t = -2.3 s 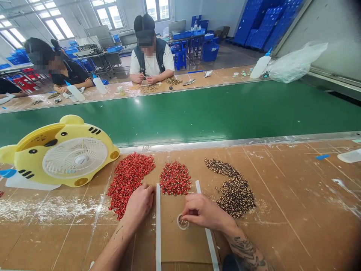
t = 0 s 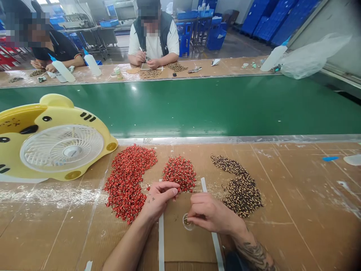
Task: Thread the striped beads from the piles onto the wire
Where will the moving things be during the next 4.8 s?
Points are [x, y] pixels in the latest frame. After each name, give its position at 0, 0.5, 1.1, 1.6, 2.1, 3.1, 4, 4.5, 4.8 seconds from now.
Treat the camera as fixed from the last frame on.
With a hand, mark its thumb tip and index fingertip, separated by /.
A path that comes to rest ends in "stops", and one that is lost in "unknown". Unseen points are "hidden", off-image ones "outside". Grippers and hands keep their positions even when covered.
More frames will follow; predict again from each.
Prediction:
thin wooden stick: [187, 221] [188, 221] [193, 196] [193, 194] [195, 217] [189, 221] stops
small red bead: [179, 190] [179, 191] [185, 196] [185, 195] [184, 194] [181, 193] [185, 196] stops
left hand: [178, 190]/[179, 187] [179, 190]/[178, 186] [185, 197]/[185, 194] [184, 195]/[184, 194] [184, 195]/[184, 192] [181, 194]/[182, 191] [181, 197]/[188, 197] [182, 198]/[187, 197] [182, 197]/[185, 198]
right hand: [187, 217]/[192, 221] [190, 219]/[195, 223] [201, 195]/[201, 199] [200, 190]/[205, 201] [194, 209]/[207, 217] [224, 186]/[220, 188] [190, 196]/[187, 200] [187, 197]/[186, 198] [187, 195]/[183, 197]

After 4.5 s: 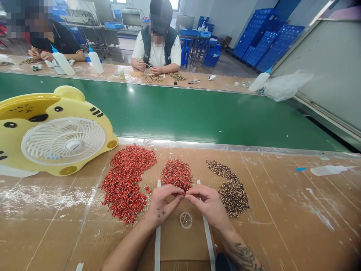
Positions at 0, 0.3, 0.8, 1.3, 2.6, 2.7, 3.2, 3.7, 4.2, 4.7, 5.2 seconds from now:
thin wooden stick: [186, 219] [186, 219] [186, 219] [186, 219] [185, 217] [185, 216] [186, 216] [189, 220] [190, 197] [189, 197] [186, 219]
small red bead: [184, 195] [184, 195] [184, 196] [172, 177] hidden hidden hidden hidden hidden hidden hidden
left hand: [183, 196]/[186, 195] [182, 195]/[185, 196] [182, 197]/[184, 200] [169, 178]/[173, 179] [151, 190]/[153, 195] [152, 191]/[155, 195] [180, 196]/[178, 193] [182, 200]/[181, 197] [184, 202]/[182, 200] [183, 200]/[182, 199] [181, 200]/[180, 197]
right hand: [186, 195]/[185, 197] [187, 194]/[183, 196] [187, 196]/[185, 201] [194, 183]/[191, 186] [187, 215]/[188, 217] [187, 215]/[188, 217] [187, 213]/[191, 217] [193, 216]/[197, 221] [198, 195]/[199, 202] [197, 191]/[205, 203] [206, 197]/[209, 205]

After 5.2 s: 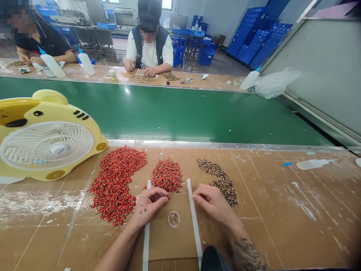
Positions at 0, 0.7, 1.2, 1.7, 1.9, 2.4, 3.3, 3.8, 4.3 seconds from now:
small red bead: [169, 198] [169, 197] [170, 198] [170, 198] [170, 198] [169, 197] [169, 199] [164, 173] hidden
black and gold striped bead: hidden hidden [176, 195] [171, 197] [171, 197] [170, 197] [170, 199] hidden hidden
left hand: [169, 199]/[168, 197] [169, 199]/[168, 198] [168, 200]/[170, 199] [167, 199]/[172, 198] [167, 199]/[172, 198] [167, 197]/[172, 198] [166, 199]/[169, 201] [161, 176]/[166, 176] [142, 190]/[146, 192]
right hand: [193, 196]/[196, 203] [212, 188]/[210, 192] [180, 196]/[176, 199] [174, 198]/[172, 200] [174, 197]/[172, 199] [172, 197]/[170, 199] [171, 198]/[169, 201] [179, 192]/[176, 195] [175, 213]/[174, 211]

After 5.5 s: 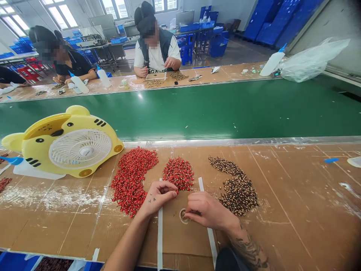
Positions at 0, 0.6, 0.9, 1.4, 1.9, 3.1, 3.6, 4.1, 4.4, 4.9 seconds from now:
thin wooden stick: [184, 216] [186, 216] [189, 195] [185, 194] [187, 213] stops
right hand: [186, 213]/[192, 215] [187, 212]/[194, 217] [195, 192]/[197, 199] [190, 191]/[194, 199] [186, 208]/[201, 215] [220, 187]/[214, 188] [180, 190]/[179, 189] [179, 191]/[176, 192] [179, 191]/[178, 193] [179, 192]/[177, 195]

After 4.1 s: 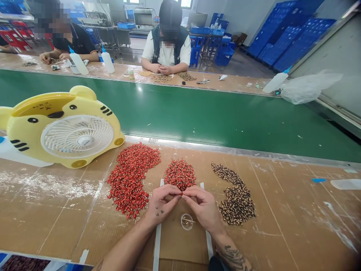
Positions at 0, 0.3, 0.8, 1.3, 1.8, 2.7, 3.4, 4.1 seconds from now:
small red bead: [181, 195] [182, 195] [181, 197] [177, 175] hidden hidden hidden hidden
left hand: [180, 197]/[183, 196] [180, 196]/[184, 196] [180, 197]/[181, 199] [174, 176]/[178, 176] [153, 185]/[156, 187] [150, 200]/[153, 201] [149, 206]/[151, 211] [183, 202]/[180, 200]
right hand: [184, 196]/[181, 196] [184, 195]/[182, 197] [184, 197]/[182, 199] [199, 187]/[195, 188] [195, 207]/[193, 209] [190, 219]/[190, 224] [189, 216]/[190, 219] [191, 217]/[195, 224]

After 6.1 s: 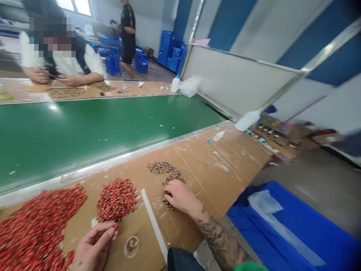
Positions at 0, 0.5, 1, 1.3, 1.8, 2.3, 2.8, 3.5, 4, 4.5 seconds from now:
small red bead: [116, 227] [116, 227] [117, 226] [117, 226] [116, 228] [116, 228] [117, 226] [118, 230] [117, 230] [107, 200]
black and gold striped bead: hidden hidden [130, 210] [127, 214] [125, 219] [119, 225] [118, 225] [119, 229] [119, 229] hidden
right hand: [166, 194]/[167, 197] [161, 193]/[157, 194] [134, 211]/[129, 212] [130, 214]/[128, 216] [125, 220]/[127, 219] [119, 225]/[121, 226] [119, 226]/[121, 229] [119, 228]/[121, 232] [117, 229]/[119, 232] [133, 212]/[132, 215]

